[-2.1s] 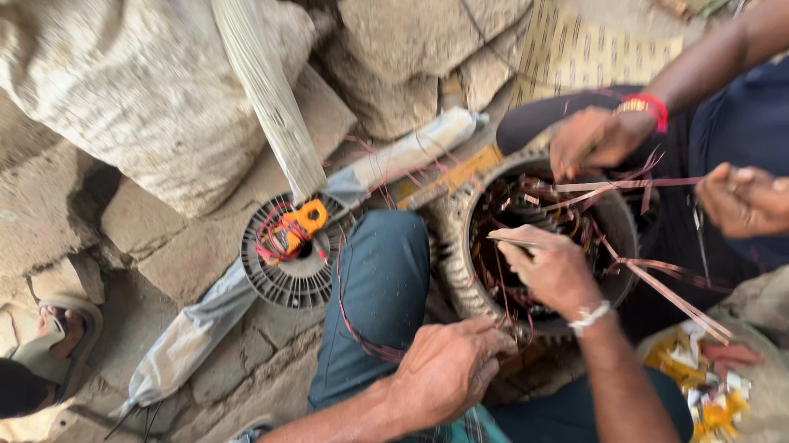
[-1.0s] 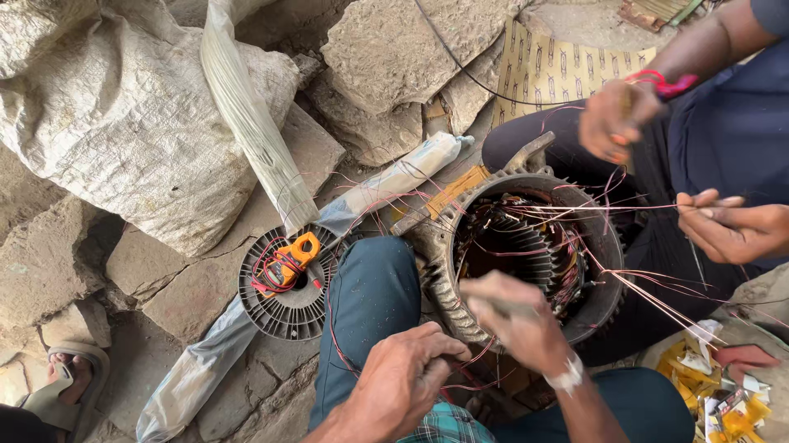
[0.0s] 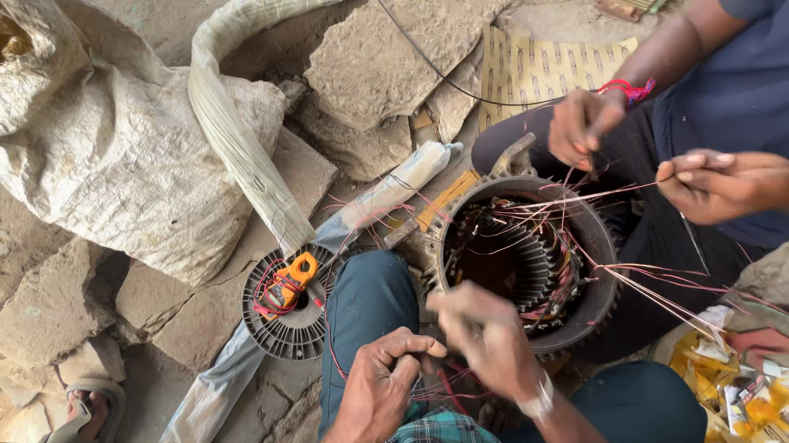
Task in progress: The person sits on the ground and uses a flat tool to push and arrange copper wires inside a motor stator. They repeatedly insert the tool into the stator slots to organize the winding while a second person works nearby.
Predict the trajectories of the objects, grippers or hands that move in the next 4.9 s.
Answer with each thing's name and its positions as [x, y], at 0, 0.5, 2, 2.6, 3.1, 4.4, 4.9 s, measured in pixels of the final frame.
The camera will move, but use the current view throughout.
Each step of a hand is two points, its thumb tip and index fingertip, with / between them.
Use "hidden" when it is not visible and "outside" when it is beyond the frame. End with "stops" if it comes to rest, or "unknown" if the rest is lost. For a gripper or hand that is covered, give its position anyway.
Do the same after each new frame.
flat metal scraper blade: [466, 320] [482, 335] [538, 279] [494, 274] [483, 264] [497, 269] [496, 277]
bunch of copper lead wires: [436, 351] [435, 359] [464, 335] [504, 351] [501, 351] [482, 368] [456, 360]
left hand: [414, 359]/[443, 352] [428, 367]/[434, 360] [453, 343]/[468, 331] [514, 397]/[528, 382] [500, 395]/[517, 377] [460, 376]/[473, 365] [443, 370]/[452, 359]
right hand: [451, 304]/[439, 296] [459, 328]/[445, 321] [513, 277]/[506, 264] [477, 274]/[468, 264] [465, 273]/[463, 262] [485, 268]/[479, 264] [476, 277]/[467, 274]

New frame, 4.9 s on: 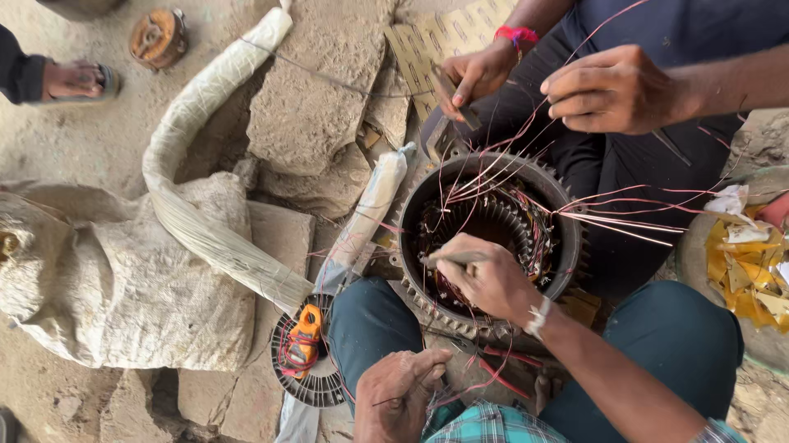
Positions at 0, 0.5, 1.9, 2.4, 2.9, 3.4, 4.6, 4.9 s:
flat metal scraper blade: [456, 258] [445, 268] [489, 252] [489, 289] [479, 259] [480, 246] [428, 300] [442, 256]
bunch of copper lead wires: [446, 354] [439, 357] [505, 330] [510, 327] [494, 329] [489, 336] [397, 329] [414, 331]
left hand: [438, 370]/[441, 356] [430, 369]/[434, 355] [540, 384]/[547, 373] [543, 378]/[541, 372] [518, 383]/[526, 370] [499, 387]/[510, 362] [370, 336]/[386, 323] [397, 337]/[409, 326]
right hand: [437, 268]/[431, 268] [433, 274]/[420, 265] [481, 260]/[474, 251] [475, 296]/[464, 289] [466, 273]/[457, 264] [475, 258]/[463, 251] [423, 296]/[408, 287] [428, 259]/[417, 251]

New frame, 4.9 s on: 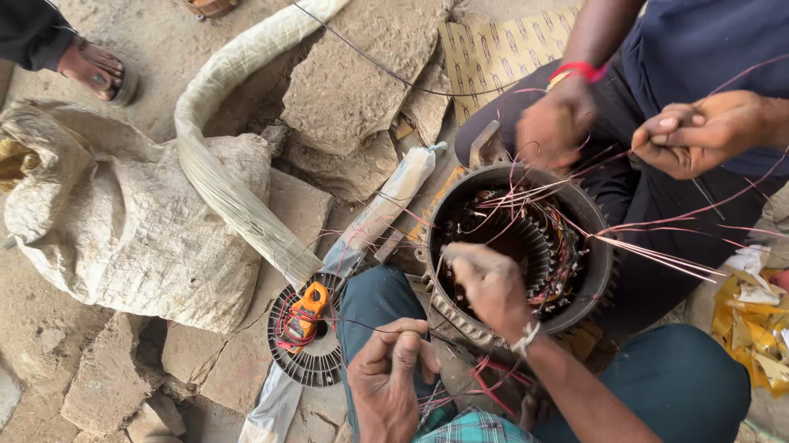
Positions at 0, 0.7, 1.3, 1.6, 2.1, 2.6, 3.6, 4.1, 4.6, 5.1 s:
flat metal scraper blade: [469, 262] [459, 313] [467, 328] [471, 320] [521, 261] [512, 313] [508, 280] [519, 262] [499, 290] [491, 264]
bunch of copper lead wires: [427, 330] [415, 337] [435, 340] [421, 339] [506, 352] [509, 357] [480, 357] [441, 350] [424, 346] [447, 366]
left hand: [409, 332]/[422, 324] [424, 351]/[430, 334] [439, 351]/[448, 362] [445, 356]/[435, 365] [482, 404]/[510, 378] [501, 409]/[522, 387] [462, 407]/[484, 388] [429, 365]/[447, 362] [417, 371]/[432, 367] [433, 399]/[444, 386]
right hand: [454, 262]/[443, 251] [445, 334]/[432, 322] [452, 332]/[439, 325] [457, 325]/[443, 318] [505, 268]/[496, 255] [478, 315]/[472, 309] [487, 284]/[473, 280] [507, 273]/[495, 262] [480, 280]/[466, 268] [466, 281]/[454, 272]

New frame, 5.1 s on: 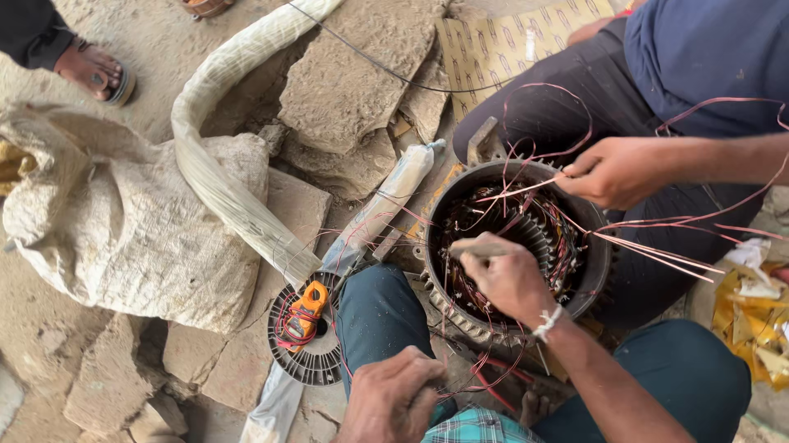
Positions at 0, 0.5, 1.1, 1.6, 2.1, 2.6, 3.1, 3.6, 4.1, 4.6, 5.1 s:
flat metal scraper blade: [481, 251] [553, 249] [532, 254] [536, 245] [509, 261] [519, 252] [510, 249] [481, 265] [499, 305] [500, 310] [487, 306]
bunch of copper lead wires: [438, 354] [459, 348] [486, 338] [491, 322] [508, 322] [493, 342] [491, 326] [517, 323] [496, 334] [471, 343] [453, 339]
left hand: [424, 388]/[435, 375] [421, 370]/[439, 327] [456, 366]/[477, 344] [489, 334]/[465, 308] [521, 335]/[530, 302] [502, 349]/[506, 312] [533, 400]/[529, 383] [569, 391]/[552, 384] [536, 408]/[526, 397] [498, 413]/[499, 395] [487, 386]/[489, 369]
right hand: [456, 268]/[444, 260] [526, 257]/[512, 243] [505, 260]/[497, 248] [506, 255]/[499, 244] [493, 264]/[482, 254] [498, 262]/[489, 253] [497, 255]/[487, 243] [484, 271]/[469, 265] [483, 310]/[475, 302] [480, 315]/[470, 309] [470, 310]/[460, 302]

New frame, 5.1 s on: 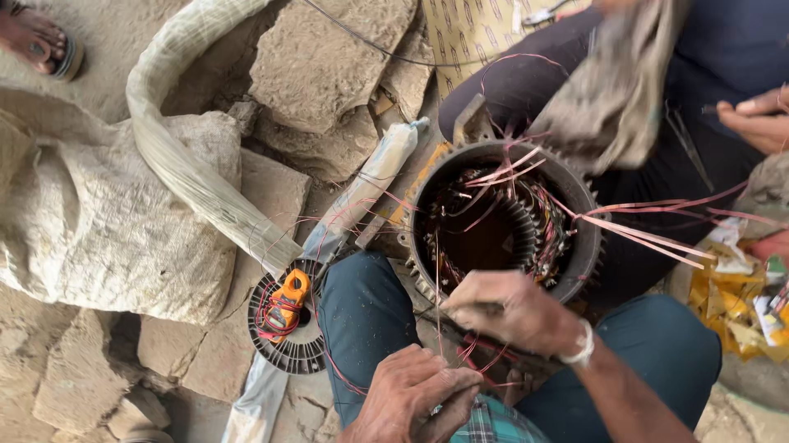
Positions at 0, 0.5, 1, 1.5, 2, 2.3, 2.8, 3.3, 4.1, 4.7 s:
flat metal scraper blade: [476, 308] [476, 284] [465, 277] [452, 265] [496, 262] [498, 258] [467, 261] [466, 270] [521, 269] [521, 259]
bunch of copper lead wires: [440, 345] [418, 333] [400, 334] [419, 344] [406, 338] [390, 340] [493, 350] [482, 361] [456, 331] [440, 270]
left hand: [475, 392]/[477, 375] [417, 356]/[419, 349] [382, 351]/[388, 345] [432, 373]/[434, 367] [415, 368]/[419, 370] [398, 371]/[408, 361] [510, 413]/[510, 405] [491, 423]/[498, 403] [420, 337]/[429, 310] [449, 260]/[445, 250]
right hand: [459, 313]/[448, 305] [469, 293]/[456, 279] [447, 282]/[436, 265] [432, 266]/[425, 266] [479, 269]/[468, 261] [484, 261]/[477, 250] [461, 259]/[454, 252] [451, 275]/[449, 269] [501, 264]/[495, 257] [494, 261]/[492, 250]

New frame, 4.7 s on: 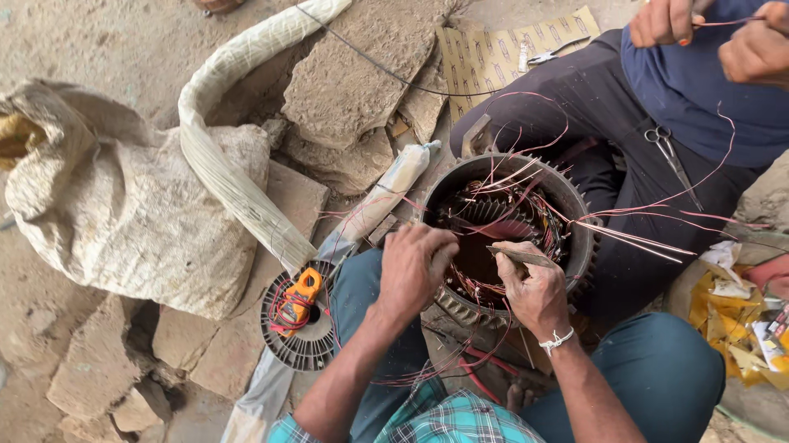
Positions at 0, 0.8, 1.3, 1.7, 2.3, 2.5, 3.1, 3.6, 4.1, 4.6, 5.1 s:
flat metal scraper blade: [523, 256] [523, 260] [518, 266] [556, 273] [551, 275] [548, 274] [538, 261] [489, 234] [454, 253] [442, 235] [457, 294]
bunch of copper lead wires: [446, 261] [468, 214] [471, 233] [448, 266] [446, 261] [444, 261] [435, 268] [436, 299] [426, 292] [424, 294] [416, 307]
left hand: [455, 251]/[451, 243] [468, 205]/[464, 194] [478, 232]/[469, 237] [447, 263]/[438, 255] [438, 249]/[433, 250] [437, 245]/[434, 241] [430, 266]/[426, 269] [434, 302]/[436, 306] [428, 297]/[429, 301] [424, 299]/[427, 305] [418, 307]/[420, 316]
right hand: [497, 256]/[496, 247] [495, 256]/[494, 246] [499, 260]/[497, 248] [523, 268]/[517, 257] [518, 270]/[511, 263] [515, 272]/[509, 263] [511, 268]/[505, 257] [471, 236]/[465, 228] [438, 266]/[430, 260] [433, 247]/[422, 242] [432, 288]/[416, 282]

